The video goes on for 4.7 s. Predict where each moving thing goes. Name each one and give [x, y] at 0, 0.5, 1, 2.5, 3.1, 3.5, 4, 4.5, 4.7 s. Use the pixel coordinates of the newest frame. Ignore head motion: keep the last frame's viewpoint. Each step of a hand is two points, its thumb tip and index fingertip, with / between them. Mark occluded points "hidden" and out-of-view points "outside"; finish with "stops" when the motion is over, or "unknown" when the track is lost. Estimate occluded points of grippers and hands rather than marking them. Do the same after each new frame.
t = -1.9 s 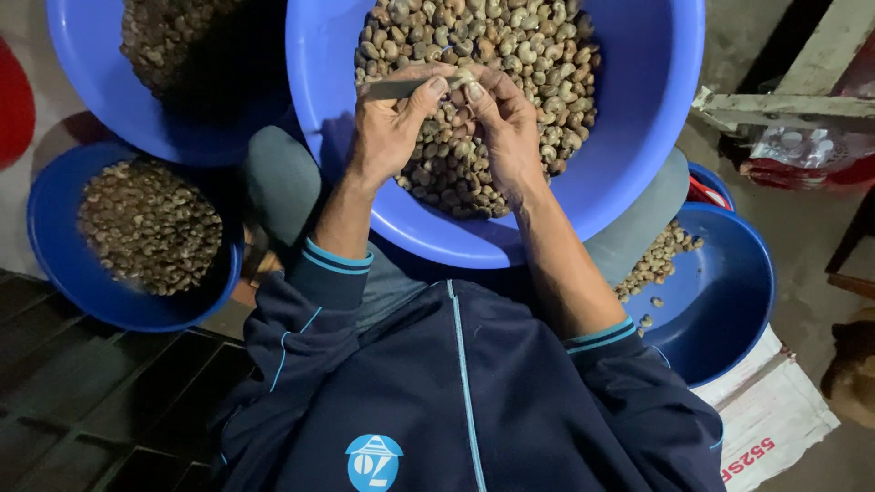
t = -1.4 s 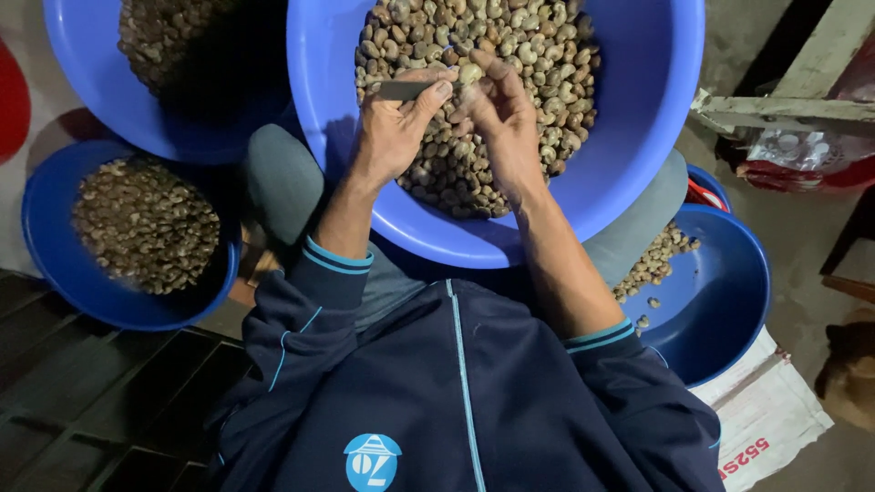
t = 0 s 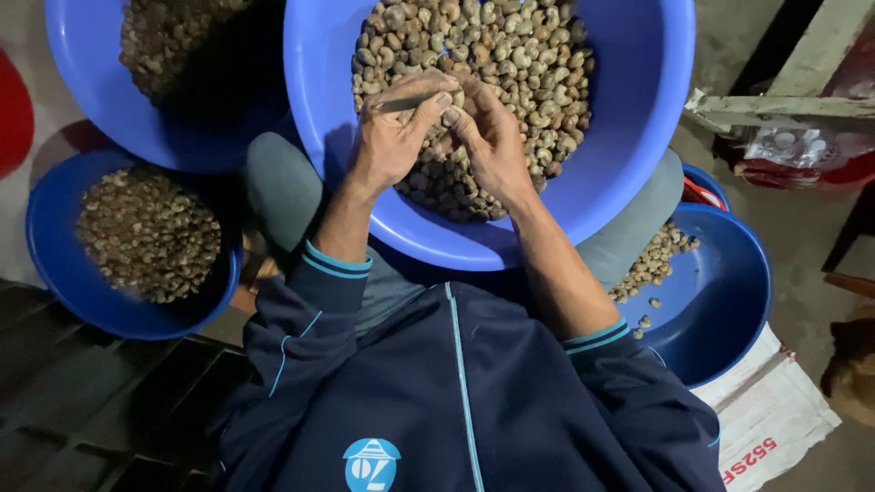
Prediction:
small dark knife: [406, 102] [398, 99] [391, 101] [432, 165] [415, 155] stops
cashew nut: [455, 100] [457, 100] [695, 203] hidden hidden hidden hidden hidden hidden
left hand: [445, 101]/[452, 85] [445, 95]/[449, 88] [429, 93]/[433, 97] [462, 158]/[467, 152] [451, 151]/[454, 142] [454, 143]/[460, 131] stops
right hand: [447, 111]/[449, 79] [468, 108]/[467, 80] [678, 203]/[705, 185] [465, 183]/[470, 185] [456, 172]/[461, 155] [475, 156]/[475, 127] [472, 151]/[468, 136] stops

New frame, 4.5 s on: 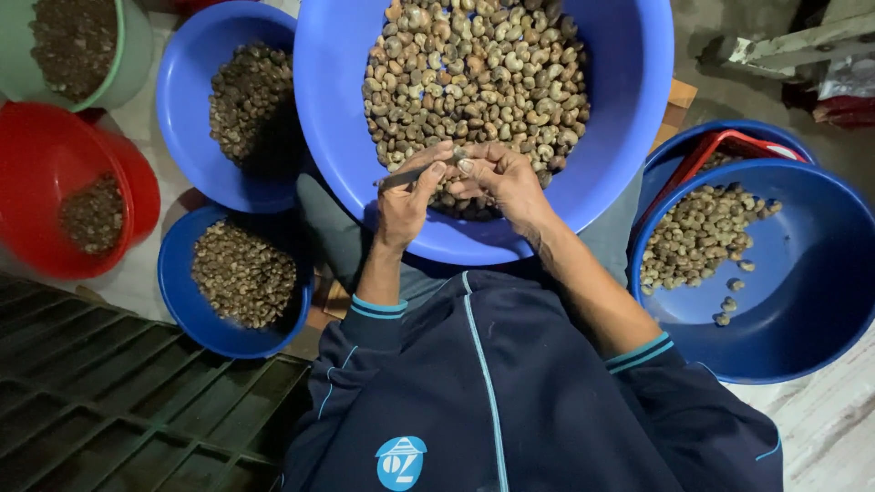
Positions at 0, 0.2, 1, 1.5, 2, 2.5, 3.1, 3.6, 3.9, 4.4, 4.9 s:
small dark knife: [405, 178] [406, 180] [407, 179] [403, 187] [407, 189] [405, 189] [401, 190] [390, 182] [390, 184] [390, 178] [384, 180]
left hand: [438, 165]/[450, 151] [438, 164]/[448, 149] [439, 167]/[450, 155] [445, 177]/[453, 168] [441, 177]/[452, 164] [443, 178]/[454, 166] [437, 176]/[447, 163] [427, 169]/[435, 161] [425, 170]/[431, 160] [420, 163]/[427, 148] [407, 160]/[413, 141]
right hand: [467, 164]/[464, 153] [466, 163]/[464, 150] [465, 165]/[464, 139] [464, 184]/[456, 149] [471, 178]/[458, 145] [471, 180]/[457, 148] [470, 178]/[456, 150] [644, 142]/[670, 114] [727, 206]/[742, 192] [676, 138]/[695, 107] [451, 187]/[448, 176]

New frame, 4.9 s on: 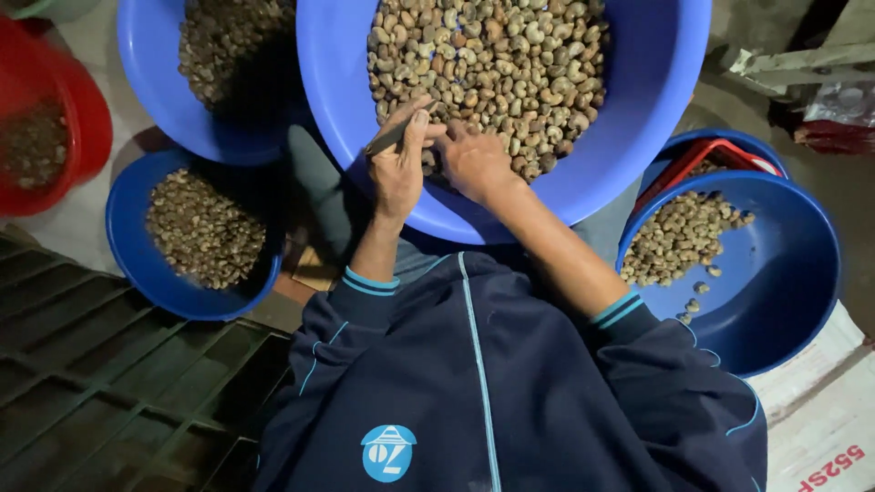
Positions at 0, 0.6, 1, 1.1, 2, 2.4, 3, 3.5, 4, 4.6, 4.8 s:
small dark knife: [390, 138] [399, 140] [407, 142] stops
cashew nut: hidden [458, 119] [464, 116] [462, 117] [465, 119] [468, 121] [469, 125] [577, 111] hidden hidden hidden
left hand: [418, 119]/[425, 99] [427, 124]/[437, 106] [440, 128]/[451, 110] [442, 129]/[451, 111] [442, 128]/[455, 112] [447, 131]/[459, 116] [447, 131]/[460, 118] [442, 130]/[451, 111] [443, 132]/[449, 117] stops
right hand: [450, 159]/[448, 147] [461, 120]/[458, 118] [471, 116]/[459, 101] [470, 116]/[460, 98] [466, 133]/[463, 101] [469, 130]/[461, 111] [468, 133]/[461, 107] [581, 113]/[595, 81] [694, 243]/[706, 235] [579, 99]/[586, 55] [563, 101]/[561, 61]

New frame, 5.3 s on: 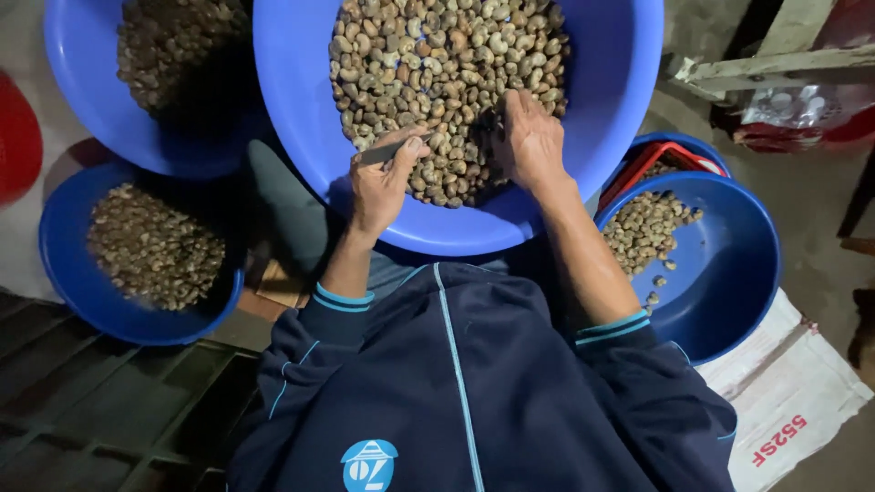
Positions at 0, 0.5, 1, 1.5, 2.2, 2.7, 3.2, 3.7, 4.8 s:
left hand: [415, 145]/[420, 128] [421, 144]/[432, 128] [420, 146]/[433, 132] [417, 145]/[432, 131] [416, 144]/[430, 130] [421, 144]/[428, 128] [419, 145]/[428, 128] [402, 137]/[408, 116] [428, 144]/[439, 128]
right hand: [500, 130]/[509, 97] [448, 142]/[450, 123] [436, 153]/[447, 130] [436, 153]/[451, 132] [454, 140]/[443, 154] [700, 168]/[694, 168] [695, 196]/[704, 185] [446, 174]/[440, 153] [455, 147]/[454, 131]

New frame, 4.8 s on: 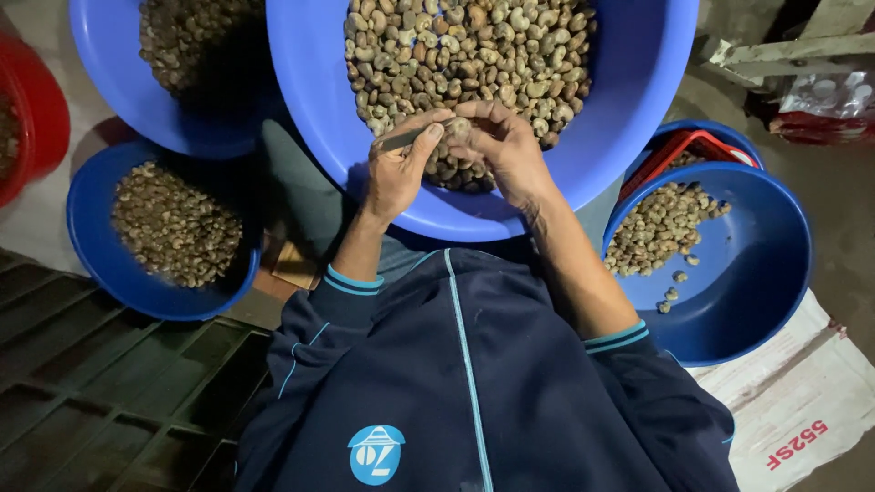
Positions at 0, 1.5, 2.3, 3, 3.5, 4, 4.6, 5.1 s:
small dark knife: [402, 139] [400, 142] [390, 140] [384, 141] [387, 147] [380, 142] [381, 135] [380, 125]
left hand: [432, 126]/[445, 109] [435, 129]/[451, 112] [428, 126]/[444, 111] [420, 126]/[438, 109] [428, 131]/[445, 116] [419, 124]/[435, 108] [420, 124]/[428, 107] [417, 117]/[424, 97]
right hand: [461, 131]/[462, 113] [471, 116]/[455, 95] [462, 135]/[451, 100] [461, 131]/[451, 104] [459, 128]/[453, 105] [463, 130]/[467, 107] [684, 206]/[683, 205] [654, 237]/[660, 235]

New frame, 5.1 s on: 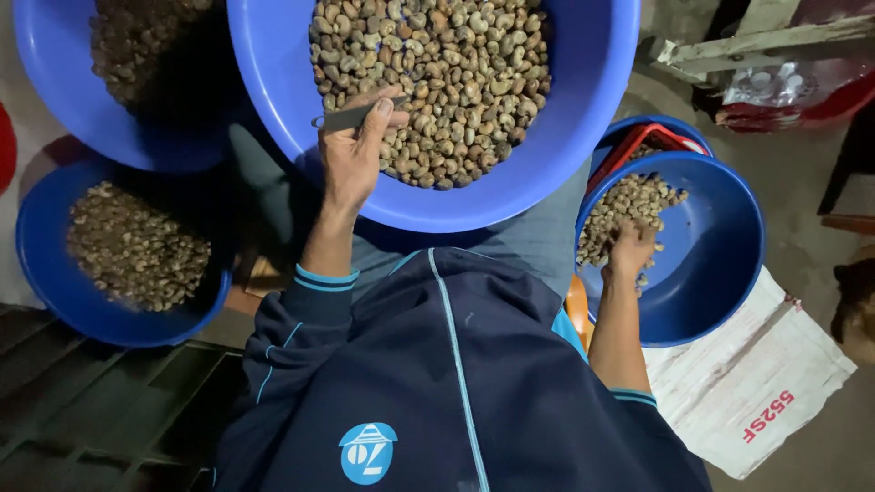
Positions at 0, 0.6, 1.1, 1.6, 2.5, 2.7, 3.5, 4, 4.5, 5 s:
small dark knife: [349, 118] [328, 131] [332, 128] [381, 148] [404, 165] [403, 152] [405, 130] [402, 126] [401, 124] [398, 134]
cashew nut: hidden hidden hidden [439, 125] [466, 133] [471, 127] [457, 111] [458, 112] [463, 112] [455, 120]
left hand: [385, 107]/[391, 88] [362, 116]/[368, 89] [366, 112]/[372, 90] [414, 133]/[428, 113] [447, 148]/[459, 131] [448, 137]/[464, 121] [445, 115]/[451, 96] [444, 120]/[450, 101] [435, 118]/[452, 102] [434, 119]/[449, 106]
right hand: [625, 219]/[631, 217] [532, 113]/[529, 89] [469, 103]/[465, 80] [441, 131]/[439, 108] [471, 149]/[461, 117] [473, 136]/[463, 101] [460, 119]/[458, 80] [463, 124]/[458, 86] [466, 121]/[463, 85] [455, 126]/[461, 99]

